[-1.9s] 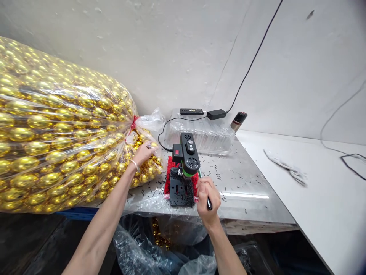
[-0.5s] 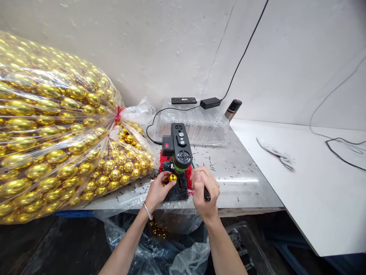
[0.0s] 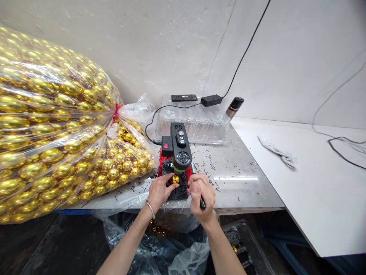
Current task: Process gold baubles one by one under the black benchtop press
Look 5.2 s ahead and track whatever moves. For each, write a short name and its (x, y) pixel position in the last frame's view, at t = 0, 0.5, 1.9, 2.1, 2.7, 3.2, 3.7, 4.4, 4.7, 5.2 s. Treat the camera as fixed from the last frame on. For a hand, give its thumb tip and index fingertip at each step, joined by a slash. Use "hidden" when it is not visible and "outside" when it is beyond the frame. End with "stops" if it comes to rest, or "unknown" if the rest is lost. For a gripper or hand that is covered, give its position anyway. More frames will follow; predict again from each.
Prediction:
black press lever handle: (202, 201) (194, 202) (200, 201) (200, 201) (202, 194) stops
gold bauble: (176, 180) (176, 179) (168, 191) (168, 191) (169, 190) (170, 191) hidden hidden hidden hidden
gold bauble: hidden hidden (161, 195) (161, 194) (160, 196) (157, 214) (153, 234) (159, 182) (156, 180) (172, 179)
left hand: (179, 184)/(177, 177) (178, 183)/(177, 180) (175, 197)/(169, 186) (176, 196)/(169, 186) (176, 195)/(171, 184) (175, 198)/(172, 189) (159, 203)/(166, 215) (161, 182)/(162, 175) (157, 181)/(157, 175) (174, 182)/(173, 174)
right hand: (194, 186)/(188, 195) (193, 193)/(185, 196) (195, 186)/(189, 197) (194, 186)/(189, 197) (191, 192)/(196, 176) (194, 189)/(193, 176) (194, 190)/(193, 176) (192, 188)/(191, 180) stops

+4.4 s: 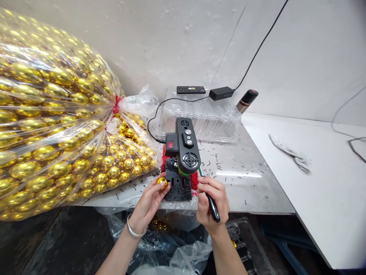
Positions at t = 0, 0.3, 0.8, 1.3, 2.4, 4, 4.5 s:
gold bauble: (162, 183) (159, 180) (175, 178) (179, 180) (179, 179) hidden hidden
left hand: (165, 183)/(165, 174) (160, 181)/(160, 174) (178, 182)/(177, 174) stops
right hand: (199, 196)/(198, 187) (199, 196)/(199, 186) (200, 196)/(198, 187) (202, 197)/(195, 194) (202, 192)/(194, 201) stops

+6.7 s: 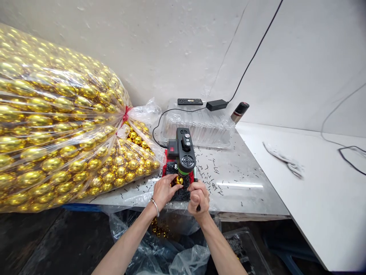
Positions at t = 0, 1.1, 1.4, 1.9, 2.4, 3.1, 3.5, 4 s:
black press lever handle: (198, 203) (207, 199) (207, 199) (206, 200) (199, 203) (196, 204) (210, 195) (207, 198)
gold bauble: hidden (166, 229) (168, 186) (176, 179) (179, 181) (179, 181) (176, 210) hidden
left hand: (180, 184)/(179, 176) (170, 230)/(171, 217) (170, 184)/(171, 184) (178, 180)/(176, 173) (180, 184)/(179, 176) (181, 183)/(179, 175) (179, 214)/(177, 197) (148, 153)/(147, 154)
right hand: (195, 196)/(189, 199) (201, 184)/(195, 194) (201, 185)/(194, 195) (200, 186)/(195, 197) (196, 193)/(190, 199) (195, 194)/(189, 199) (203, 178)/(199, 191) (201, 183)/(196, 195)

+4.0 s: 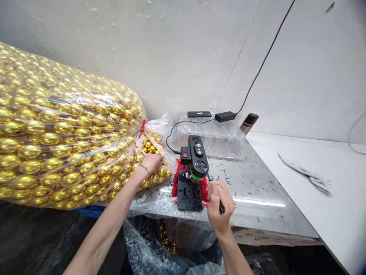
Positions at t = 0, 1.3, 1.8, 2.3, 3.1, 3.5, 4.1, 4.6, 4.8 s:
gold bauble: hidden hidden hidden hidden (168, 183) (177, 190) (183, 188) (189, 190) (191, 189)
gold bauble: hidden hidden hidden hidden (160, 195) (168, 203) (175, 201) hidden hidden
left hand: (161, 161)/(161, 162) (172, 156)/(171, 152) unknown

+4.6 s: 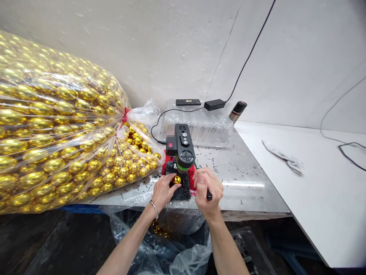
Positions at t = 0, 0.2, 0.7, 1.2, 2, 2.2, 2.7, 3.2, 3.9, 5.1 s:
black press lever handle: (208, 192) (205, 197) (197, 202) (208, 191) (205, 195) (205, 195) (205, 196) (205, 197) (202, 200) (207, 191)
gold bauble: hidden hidden hidden hidden (166, 201) (167, 182) (174, 178) (178, 178) (178, 177) (177, 206)
left hand: (180, 184)/(178, 175) (182, 184)/(180, 177) (183, 184)/(180, 177) (179, 186)/(176, 178) (170, 200)/(171, 195) (169, 180)/(170, 178) (178, 181)/(174, 175) (179, 182)/(177, 175) (180, 183)/(178, 175) (181, 209)/(179, 194)
right hand: (199, 178)/(194, 188) (198, 183)/(193, 192) (194, 193)/(188, 197) (200, 179)/(194, 189) (198, 180)/(192, 191) (198, 180)/(193, 190) (197, 181)/(193, 190) (197, 181)/(192, 190) (196, 187)/(190, 192) (200, 175)/(195, 188)

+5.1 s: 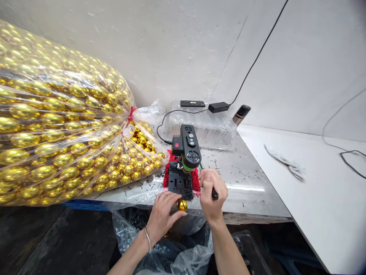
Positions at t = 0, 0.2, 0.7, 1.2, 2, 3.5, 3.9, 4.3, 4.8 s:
black press lever handle: (213, 192) (212, 193) (210, 196) (209, 196) (210, 196) (201, 201) (200, 202) (205, 202) (211, 194)
gold bauble: (182, 205) (179, 238) hidden hidden hidden hidden hidden hidden hidden
gold bauble: hidden hidden hidden hidden (170, 180) (181, 180) (182, 180) (181, 181) (178, 229)
gold bauble: hidden hidden hidden hidden (161, 191) hidden hidden hidden (165, 246)
left hand: (184, 209)/(182, 194) (169, 174)/(171, 167) (162, 160)/(160, 158) (162, 148)/(159, 148) (167, 178)/(170, 175) (184, 185)/(182, 176) (184, 185)/(183, 176) (184, 184)/(182, 176) (176, 218)/(177, 231)
right hand: (207, 175)/(201, 188) (205, 178)/(200, 190) (204, 180)/(198, 190) (204, 181)/(199, 192) (204, 182)/(199, 190) (199, 191)/(193, 196) (199, 193)/(192, 195) (203, 187)/(196, 194) (205, 179)/(200, 191)

